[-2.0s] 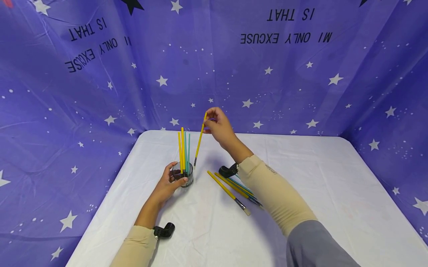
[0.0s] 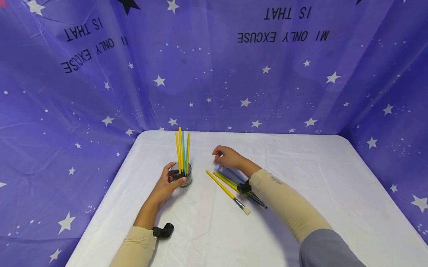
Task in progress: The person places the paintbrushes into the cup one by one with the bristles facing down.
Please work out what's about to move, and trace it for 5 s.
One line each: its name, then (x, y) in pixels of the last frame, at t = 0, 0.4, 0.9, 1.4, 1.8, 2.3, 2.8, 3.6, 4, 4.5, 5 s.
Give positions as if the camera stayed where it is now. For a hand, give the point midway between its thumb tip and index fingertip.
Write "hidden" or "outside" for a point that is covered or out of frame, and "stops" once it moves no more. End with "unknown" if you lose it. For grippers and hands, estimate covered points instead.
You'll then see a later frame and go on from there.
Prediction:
thin teal paintbrush: (246, 185) (246, 185) (246, 185) (246, 184) (246, 182) (244, 176) (232, 169) (206, 158) (194, 148) (190, 154) (190, 156)
right hand: (214, 158) (224, 164) (229, 171) (231, 171) (230, 165) (227, 156) (221, 145) (207, 130) (197, 124) (191, 134) (190, 154)

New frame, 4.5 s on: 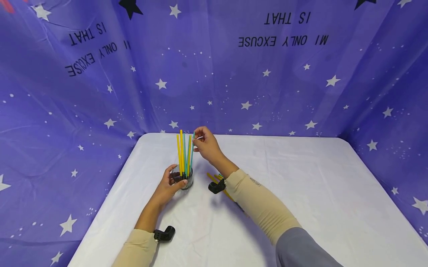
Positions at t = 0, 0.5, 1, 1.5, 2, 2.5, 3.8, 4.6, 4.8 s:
teal paintbrush: (242, 190) (242, 190) (242, 190) (242, 190) (242, 190) (239, 188) (238, 186) (231, 176) (223, 172)
right hand: (192, 136) (191, 156) (212, 166) (223, 173) (223, 177) (223, 178) (223, 173) (216, 155) (213, 149)

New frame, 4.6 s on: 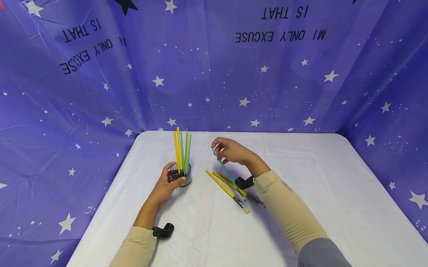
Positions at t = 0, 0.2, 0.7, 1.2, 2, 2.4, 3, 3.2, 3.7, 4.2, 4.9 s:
teal paintbrush: (229, 173) (221, 169) (201, 152) (192, 148) (189, 154) stops
right hand: (214, 152) (211, 146) (205, 126) (197, 127) (190, 145) (202, 161) (219, 172) (219, 174) (220, 176) (221, 175) (221, 164)

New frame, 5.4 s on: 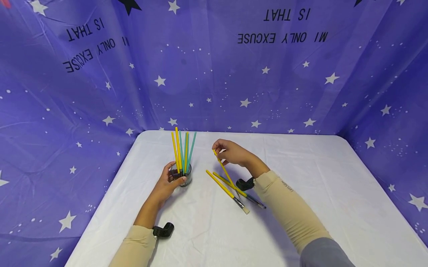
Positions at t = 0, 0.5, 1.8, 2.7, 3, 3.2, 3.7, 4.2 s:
slim yellow paintbrush: (227, 174) (211, 165) (191, 153) stops
right hand: (215, 154) (208, 141) (195, 135) (208, 163) (217, 171) (221, 176) (224, 179) (225, 179)

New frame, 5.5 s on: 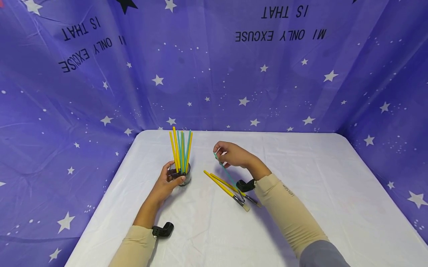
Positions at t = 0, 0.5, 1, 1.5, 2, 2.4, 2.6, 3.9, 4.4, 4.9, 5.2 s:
teal paintbrush: (229, 175) (213, 164) (197, 147) (190, 151) (188, 155) stops
medium yellow flat paintbrush: (235, 189) (235, 189) (235, 189) (235, 189) (235, 189) (235, 189) (235, 189) (235, 189) (233, 188) (233, 185) (231, 180)
right hand: (215, 157) (210, 139) (204, 124) (195, 132) (191, 141) (192, 147) (196, 157) (215, 178) (215, 179) (216, 172) (214, 165)

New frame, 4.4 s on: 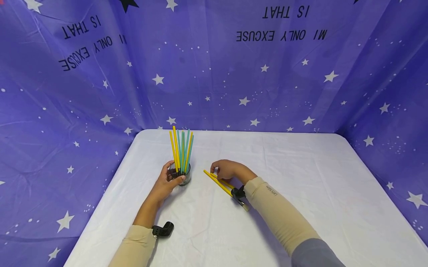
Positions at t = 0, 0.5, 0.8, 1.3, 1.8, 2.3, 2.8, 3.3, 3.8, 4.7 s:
medium yellow flat paintbrush: (233, 188) (233, 185) (232, 180) (225, 176) (211, 168) (196, 146) (192, 147) (191, 154) stops
right hand: (216, 178) (216, 172) (215, 165) (210, 154) (205, 141) (204, 121) (199, 125) (193, 140) (202, 167) (206, 176)

